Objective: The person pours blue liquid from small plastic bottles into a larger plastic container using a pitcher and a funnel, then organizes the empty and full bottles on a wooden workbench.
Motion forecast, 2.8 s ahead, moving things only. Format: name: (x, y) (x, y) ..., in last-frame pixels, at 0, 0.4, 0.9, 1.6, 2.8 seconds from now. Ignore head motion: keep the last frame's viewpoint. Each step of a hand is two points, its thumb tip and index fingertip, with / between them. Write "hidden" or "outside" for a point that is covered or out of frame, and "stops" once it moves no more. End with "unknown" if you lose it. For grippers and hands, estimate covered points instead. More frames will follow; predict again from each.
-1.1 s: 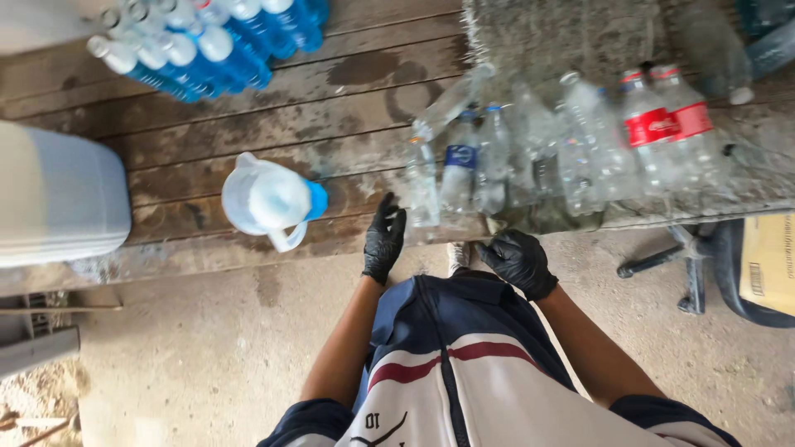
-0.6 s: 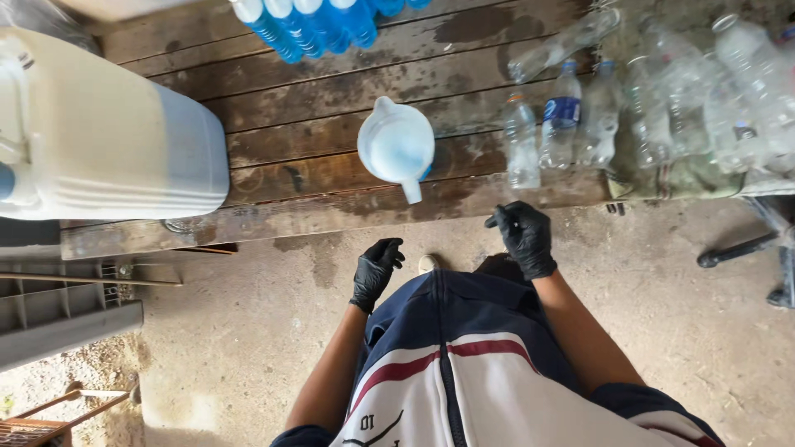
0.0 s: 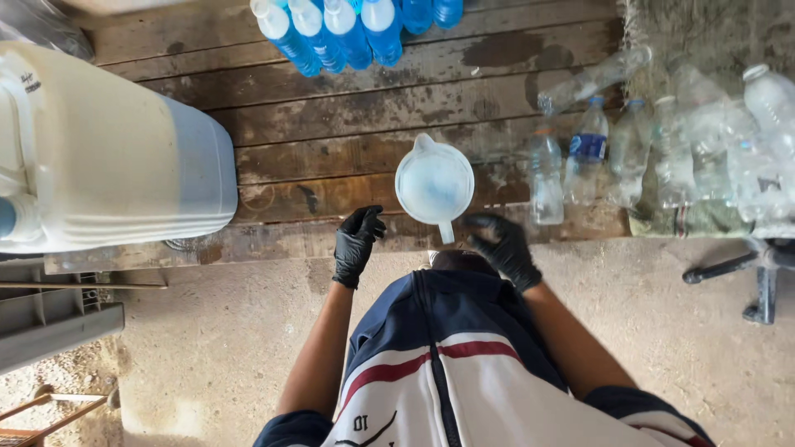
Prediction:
white plastic pitcher: (435, 185) (442, 183) (461, 180) (455, 178) (455, 178)
small bottle of blue liquid: (349, 35) (349, 35) (349, 35) (349, 35) (394, 71)
small bottle of blue liquid: (383, 31) (383, 31) (383, 31) (383, 31) (435, 59)
left hand: (373, 212)/(381, 208) (365, 189)/(372, 188) (325, 166)/(331, 166) (355, 7)/outside (399, 60)/(388, 41)
right hand: (464, 234)/(467, 218) (452, 239)/(452, 218) (508, 201)/(501, 207) (407, 11)/outside (432, 41)/(437, 19)

